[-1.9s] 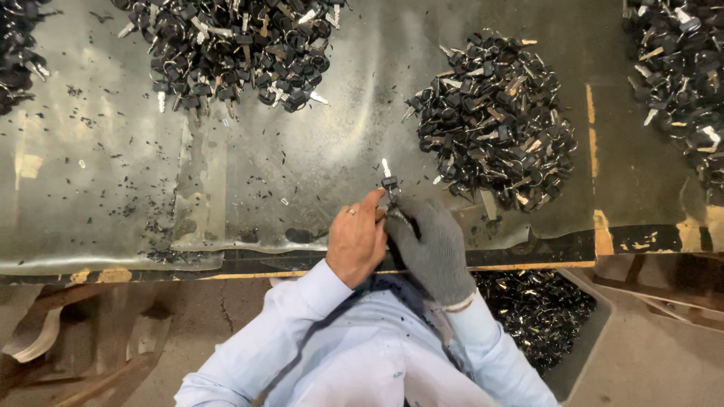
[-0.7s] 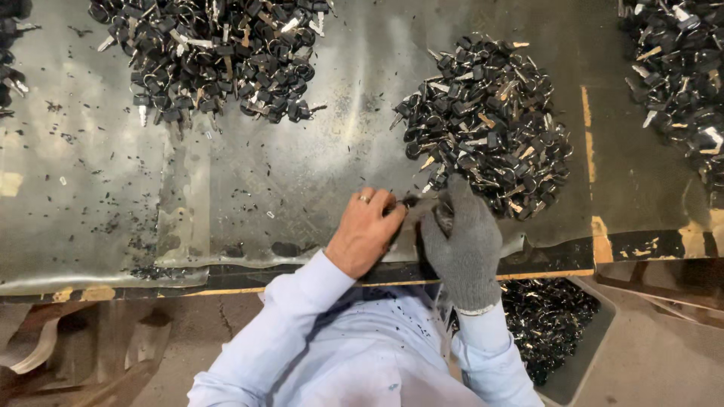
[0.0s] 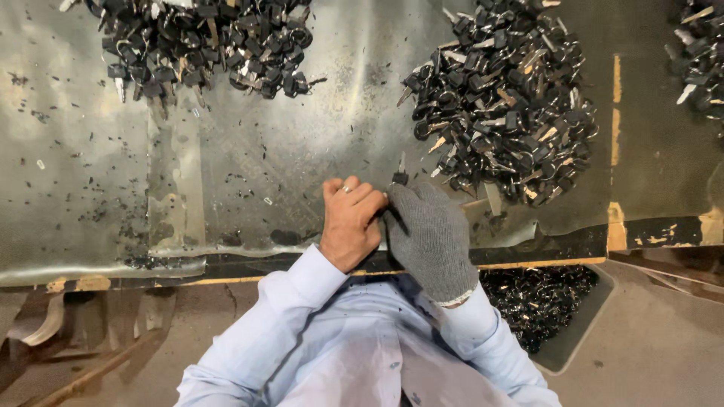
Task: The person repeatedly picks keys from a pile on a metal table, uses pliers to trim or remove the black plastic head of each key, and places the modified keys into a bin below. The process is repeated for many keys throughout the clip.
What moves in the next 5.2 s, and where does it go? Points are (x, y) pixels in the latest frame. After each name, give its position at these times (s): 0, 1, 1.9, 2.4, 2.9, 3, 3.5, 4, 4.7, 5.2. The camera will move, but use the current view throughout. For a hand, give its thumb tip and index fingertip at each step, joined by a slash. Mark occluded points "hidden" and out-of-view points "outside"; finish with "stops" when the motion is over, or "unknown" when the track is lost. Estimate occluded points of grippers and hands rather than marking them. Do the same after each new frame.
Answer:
small metal cutting tool: (395, 215) (432, 239) (403, 214) (405, 211) (386, 209) (387, 208) (394, 204) (399, 199) (399, 206) (381, 222)
black-headed keys on a ring: (397, 183) (393, 248) (385, 184) (382, 179) (386, 175) (385, 173) (386, 170) (388, 161) (385, 178) (375, 185)
left hand: (373, 210)/(383, 204) (407, 246)/(408, 224) (373, 205)/(375, 194) (370, 203)/(374, 186) (375, 202)/(381, 191) (372, 199)/(380, 189) (376, 196)/(381, 187) (371, 184)/(376, 160) (368, 206)/(368, 179) (366, 215)/(365, 184)
right hand: (393, 216)/(395, 197) (402, 242)/(427, 202) (397, 214)/(405, 194) (390, 209)/(401, 190) (384, 205)/(388, 197) (385, 199)/(386, 191) (391, 206)/(392, 189) (399, 208)/(400, 190) (390, 212)/(389, 197) (380, 221)/(381, 200)

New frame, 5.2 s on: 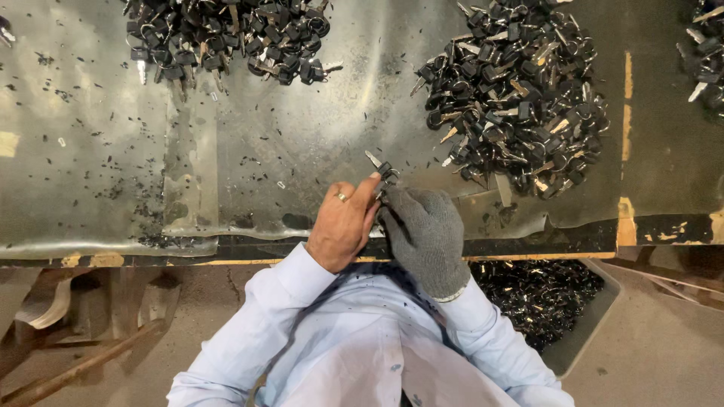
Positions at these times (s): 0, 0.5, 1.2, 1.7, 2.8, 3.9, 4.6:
small metal cutting tool: (390, 210) (395, 205) (431, 203) (429, 207) (435, 215) (437, 218) (405, 207)
black-headed keys on a ring: (385, 175) (380, 170) (294, 95) stops
black-headed keys on a ring: hidden hidden hidden hidden (399, 178) (411, 149) (400, 179)
left hand: (375, 205)/(375, 174) (370, 224)/(368, 187) (382, 269)/(386, 255) (393, 268)/(396, 236) (401, 178)/(408, 157) (417, 172)/(411, 148) (376, 202)/(384, 196)
right hand: (390, 210)/(391, 188) (384, 207)/(384, 194) (424, 218)/(446, 168) (424, 230)/(434, 176) (404, 224)/(434, 188) (428, 223)/(446, 197) (397, 206)/(400, 188)

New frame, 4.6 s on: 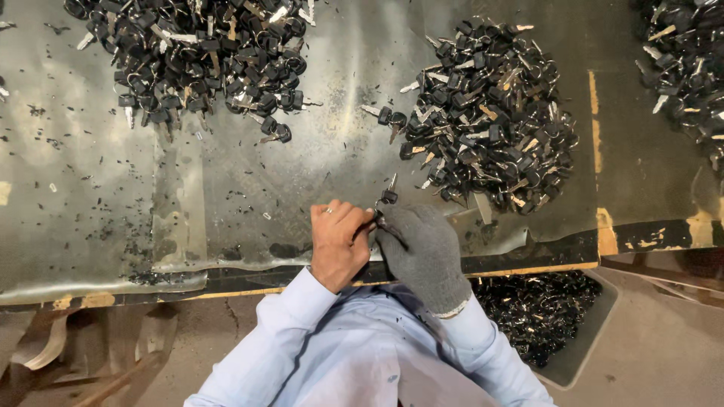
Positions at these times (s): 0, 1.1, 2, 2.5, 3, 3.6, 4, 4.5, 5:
small metal cutting tool: (390, 230) (433, 243) (406, 223) (403, 221) (393, 217) (381, 225) (451, 228) (425, 238) (406, 235)
black-headed keys on a ring: (386, 201) (401, 240) (389, 200) (386, 191) (382, 188) (377, 204) (312, 113) (302, 109) (302, 109)
black-headed keys on a ring: (391, 119) (391, 119) (391, 119) (391, 119) (391, 119) (391, 119) (391, 119) (351, 195) (387, 195)
left hand: (364, 225)/(370, 219) (405, 252)/(399, 227) (374, 221)/(380, 212) (375, 214)/(374, 205) (364, 211)/(369, 190) (365, 227)/(361, 196) (322, 130)/(334, 112) (342, 198)/(358, 174) (378, 209)/(378, 196)
right hand: (383, 229)/(384, 211) (410, 245)/(426, 204) (399, 225)/(412, 203) (392, 221)/(397, 201) (390, 220)/(392, 197) (379, 230)/(377, 212) (425, 242)/(456, 193) (395, 249)/(417, 215) (401, 241)/(413, 211)

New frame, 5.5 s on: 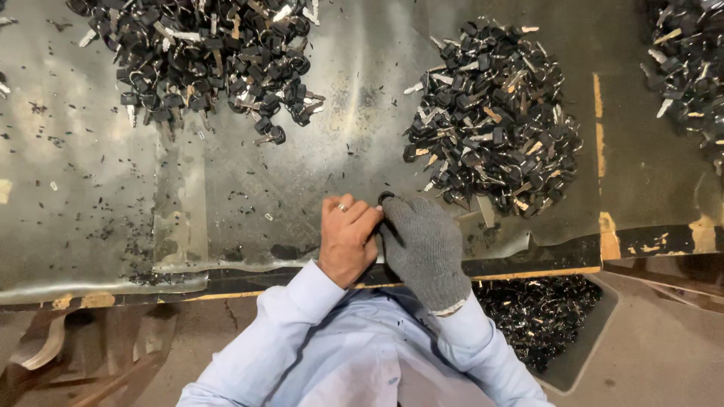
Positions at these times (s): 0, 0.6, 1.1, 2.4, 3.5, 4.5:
small metal cutting tool: (389, 224) (414, 230) (436, 235) (416, 217) (404, 220) (387, 215)
black-headed keys on a ring: (385, 201) (381, 190) (385, 242) (382, 198) (383, 194) (380, 181)
left hand: (372, 221)/(379, 216) (371, 213)/(376, 196) (405, 251)/(393, 220) (380, 210)/(384, 191) (376, 211)/(379, 205) (372, 207)/(367, 172)
right hand: (388, 228)/(388, 204) (381, 213)/(381, 194) (401, 240)/(438, 189) (410, 219)/(426, 184) (392, 223)/(398, 201) (381, 216)/(385, 196)

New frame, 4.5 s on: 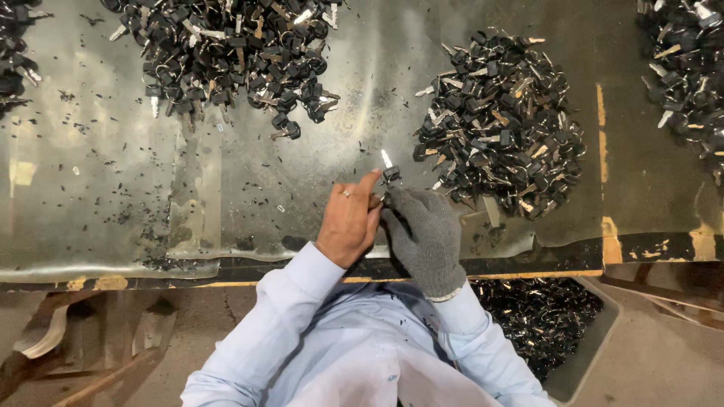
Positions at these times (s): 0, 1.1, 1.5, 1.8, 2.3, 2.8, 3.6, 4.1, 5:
small metal cutting tool: (395, 213) (381, 219) (392, 219) (452, 228) (444, 229) (445, 217) (404, 223) (410, 213) (398, 212)
black-headed keys on a ring: (389, 180) (376, 193) (374, 192) (337, 125) (310, 117) stops
black-headed keys on a ring: hidden hidden hidden hidden (399, 162) (415, 210) (398, 195) (398, 191) (394, 183)
left hand: (379, 206)/(376, 171) (361, 219)/(358, 189) (363, 224)/(356, 191) (336, 140)/(341, 136) (392, 167)/(401, 151) (411, 229)/(418, 212) (379, 218)/(390, 210) (384, 214)/(390, 207) (383, 209)/(391, 199)
right hand: (389, 213)/(394, 193) (376, 225)/(381, 204) (385, 224)/(385, 206) (432, 247)/(452, 187) (417, 244)/(438, 200) (430, 216)/(445, 191) (398, 223)/(399, 203) (400, 217)/(405, 196) (393, 210)/(395, 199)

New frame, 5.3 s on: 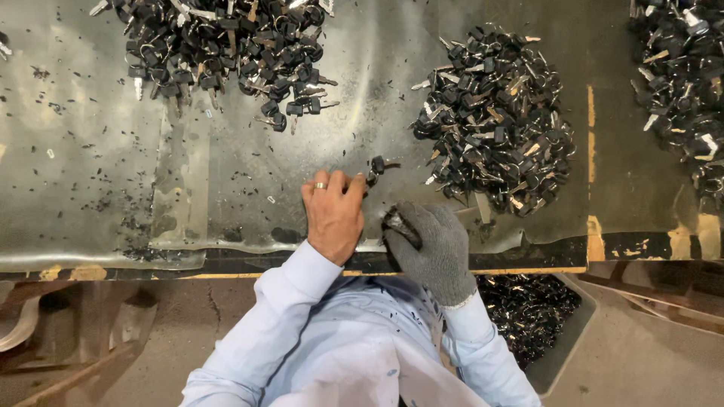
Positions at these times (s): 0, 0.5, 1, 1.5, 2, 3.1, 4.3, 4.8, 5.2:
small metal cutting tool: (402, 226) (391, 221) (457, 210) (428, 231) (405, 226) (385, 215) (400, 223) (394, 217) (402, 216)
black-headed keys on a ring: (376, 170) (380, 190) (323, 103) stops
black-headed keys on a ring: hidden hidden hidden (378, 192) (392, 189) stops
left hand: (355, 198)/(365, 177) (370, 222)/(369, 195) (429, 127)/(460, 88) (391, 223)/(399, 208) (382, 209)/(380, 203) (371, 214)/(379, 205) (380, 206)/(378, 198) (373, 213)/(379, 208) (373, 209)/(379, 201)
right hand: (392, 231)/(401, 203) (387, 229)/(383, 207) (443, 222)/(470, 184) (401, 237)/(426, 210) (402, 232)/(413, 202) (387, 215)/(390, 203) (400, 230)/(408, 205) (389, 216)/(390, 197) (392, 214)/(396, 192)

